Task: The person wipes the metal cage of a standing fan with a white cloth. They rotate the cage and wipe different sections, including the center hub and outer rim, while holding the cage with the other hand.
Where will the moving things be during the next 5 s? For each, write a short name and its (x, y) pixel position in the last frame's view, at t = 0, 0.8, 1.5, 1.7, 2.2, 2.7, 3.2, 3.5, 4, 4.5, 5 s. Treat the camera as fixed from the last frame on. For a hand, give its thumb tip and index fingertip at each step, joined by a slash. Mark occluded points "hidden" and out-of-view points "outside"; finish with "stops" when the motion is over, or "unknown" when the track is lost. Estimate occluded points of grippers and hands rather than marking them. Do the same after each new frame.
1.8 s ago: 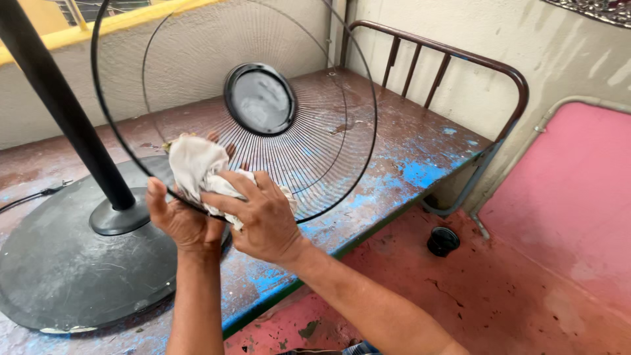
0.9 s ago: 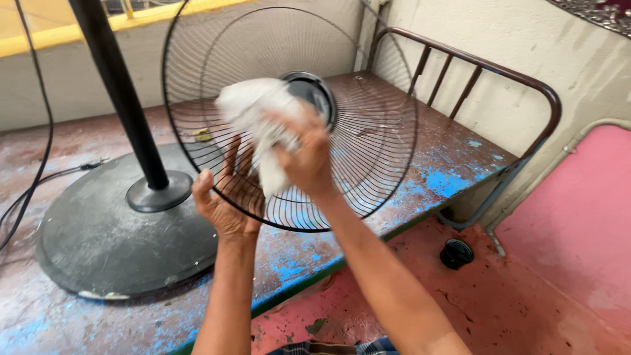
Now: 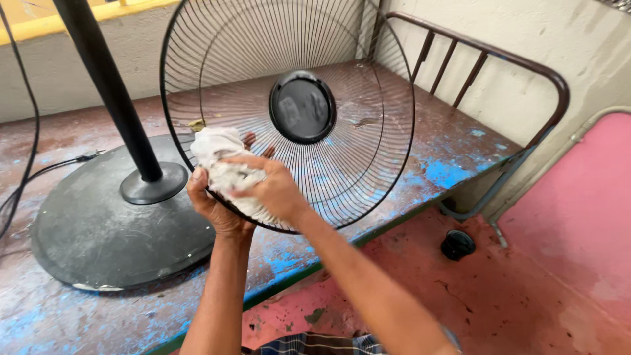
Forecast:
black wire fan cage: (302, 107) (304, 97) (287, 110) (291, 102) (286, 95) (285, 93) (287, 103) (289, 109) (286, 104) (301, 101) (277, 102)
white cloth: (229, 168) (256, 119) (232, 158) (252, 130) (242, 120) (249, 119) (277, 116) (275, 149) (250, 134) (218, 127) (243, 186)
left hand: (197, 172)/(225, 138) (189, 170)/(225, 136) (173, 163)/(213, 132) (183, 167)/(213, 133) (178, 170)/(210, 140) (180, 170)/(210, 137) (175, 165)/(210, 136) (181, 164)/(213, 134) (188, 169)/(216, 138) (186, 167)/(220, 136) (168, 173)/(199, 142)
right hand: (232, 191)/(224, 161) (262, 138)/(261, 123) (240, 180)/(233, 158) (256, 155)/(263, 127) (250, 141)/(254, 117) (258, 143)/(263, 121) (293, 114)/(286, 90) (313, 101)/(318, 82) (257, 133)/(257, 120) (223, 112)/(225, 105) (256, 186)/(254, 180)

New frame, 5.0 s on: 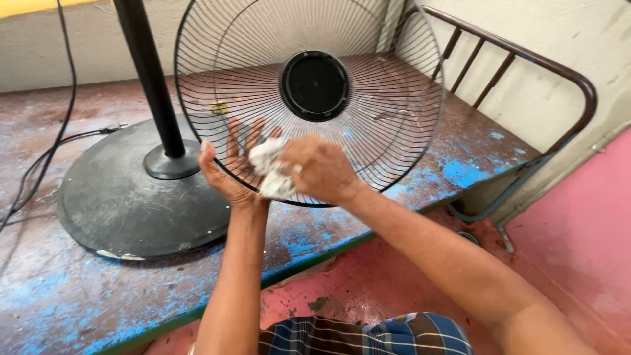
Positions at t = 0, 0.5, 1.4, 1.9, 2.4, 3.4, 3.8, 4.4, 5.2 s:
black wire fan cage: (314, 86) (342, 103) (326, 102) (328, 91) (310, 85) (310, 76) (320, 76) (312, 85) (323, 61)
white cloth: (273, 168) (268, 140) (274, 156) (260, 164) (252, 168) (244, 154) (259, 132) (260, 148) (294, 100)
left hand: (203, 148)/(234, 120) (221, 147)/(259, 126) (223, 137)/(247, 118) (229, 133)/(242, 104) (228, 147)/(256, 130) (210, 140)/(243, 116) (219, 142)/(255, 116) (225, 139)/(248, 114) (235, 134)/(257, 112)
right hand: (285, 169)/(284, 162) (276, 128)/(280, 121) (276, 158)/(279, 149) (266, 192)/(261, 158) (275, 201)/(254, 159) (262, 173)/(257, 155) (279, 145)/(268, 108) (278, 160)/(266, 144) (310, 107)/(304, 88)

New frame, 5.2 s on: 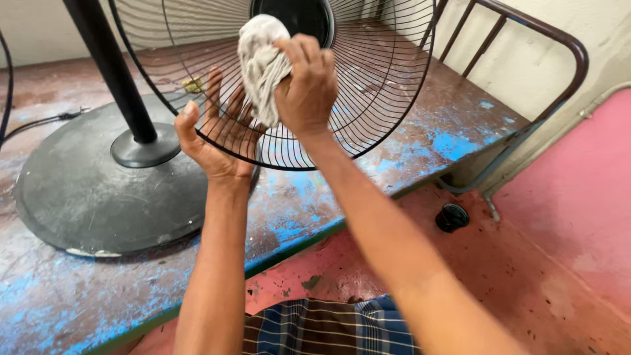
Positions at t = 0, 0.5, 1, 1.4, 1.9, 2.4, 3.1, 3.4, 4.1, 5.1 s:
black wire fan cage: (292, 18) (293, 27) (284, 20) (304, 22) (282, 16) (292, 31) (285, 22) (280, 32) (303, 44) (318, 61)
white cloth: (262, 67) (237, 79) (327, 65) (265, 67) (312, 91) (238, 112) (255, 156) (274, 133) (227, 130) (234, 116)
left hand: (195, 110)/(220, 82) (185, 116)/(214, 89) (189, 126)/(206, 83) (196, 120)/(220, 80) (174, 118)/(202, 80) (182, 130)/(211, 92) (173, 118)/(198, 78) (201, 124)/(212, 85) (202, 123)/(225, 95) (216, 123)/(238, 92)
right hand: (281, 76)/(272, 52) (251, 86)/(247, 59) (327, 68)/(342, 51) (272, 77)/(270, 53) (339, 86)/(326, 66) (254, 126)/(246, 105) (277, 170)/(256, 158) (277, 143)/(266, 129) (248, 145)/(236, 135) (250, 140)/(243, 129)

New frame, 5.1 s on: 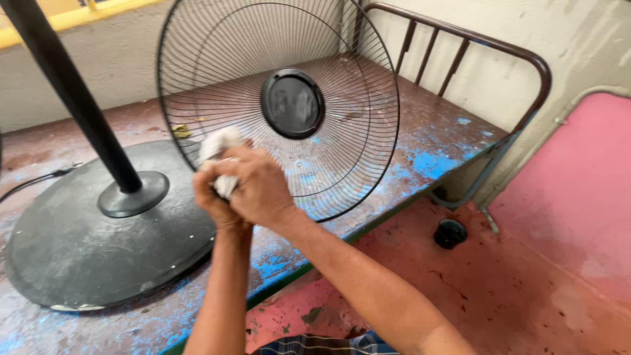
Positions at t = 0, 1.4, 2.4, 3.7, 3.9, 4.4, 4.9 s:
black wire fan cage: (292, 104) (272, 141) (274, 105) (265, 92) (270, 84) (265, 75) (257, 82)
white cloth: (221, 158) (217, 166) (268, 120) (216, 168) (228, 165) (278, 140) (281, 135)
left hand: (204, 166)/(224, 137) (194, 166)/(216, 147) (201, 175)/(203, 135) (192, 183)/(211, 152) (185, 186)/(192, 144) (179, 178)/(180, 129) (179, 178)/(177, 132)
right hand: (237, 178)/(230, 169) (226, 196)/(210, 166) (263, 139)/(268, 107) (232, 182)/(226, 165) (245, 169)/(243, 155) (299, 133)/(297, 113) (294, 134)/(293, 118)

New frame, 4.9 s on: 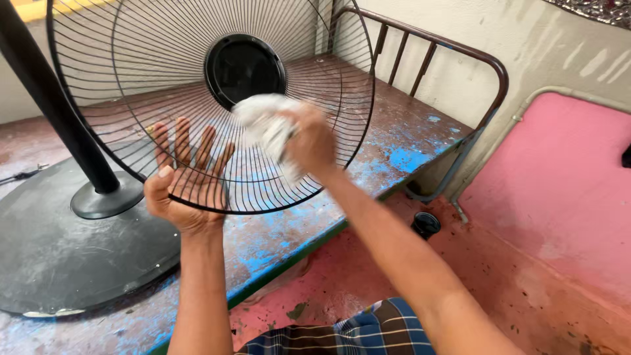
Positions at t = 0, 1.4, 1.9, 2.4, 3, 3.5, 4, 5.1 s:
black wire fan cage: (245, 74) (276, 87) (252, 78) (269, 83) (252, 86) (246, 74) (250, 72) (266, 95)
white cloth: (268, 128) (231, 112) (269, 119) (247, 156) (187, 178) (226, 192) (199, 183) (224, 133)
left hand: (167, 172)/(162, 125) (198, 161)/(202, 123) (176, 161)/(171, 119) (182, 165)/(180, 123) (150, 168)/(166, 133) (129, 164)/(151, 126) (132, 169)/(151, 131) (172, 176)/(176, 139)
right hand: (281, 127)/(279, 111) (233, 117)/(230, 97) (263, 137)/(280, 107) (260, 146)/(244, 134) (197, 178)/(191, 161) (242, 193)/(220, 186) (218, 189)/(198, 180) (222, 146)/(224, 131)

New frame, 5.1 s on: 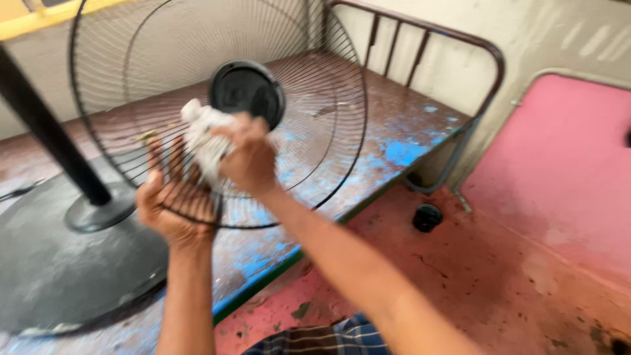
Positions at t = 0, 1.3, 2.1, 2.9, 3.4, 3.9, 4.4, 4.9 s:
black wire fan cage: (246, 96) (243, 102) (236, 106) (231, 99) (233, 96) (235, 117) (233, 131) (218, 124)
white cloth: (207, 136) (194, 195) (193, 192) (198, 195) (166, 152) (155, 173) (173, 180) (217, 159)
left hand: (154, 184)/(157, 146) (140, 179)/(148, 140) (139, 173)/(144, 141) (138, 168)/(134, 131) (152, 177)/(178, 148) (131, 172)/(157, 151) (147, 177)/(165, 156) (162, 186)/(154, 152)
right hand: (206, 150)/(207, 134) (227, 184)/(219, 169) (227, 202)/(214, 194) (226, 224)/(200, 200) (173, 190)/(163, 161) (168, 208)/(155, 186) (182, 199)/(168, 178) (230, 178)/(239, 124)

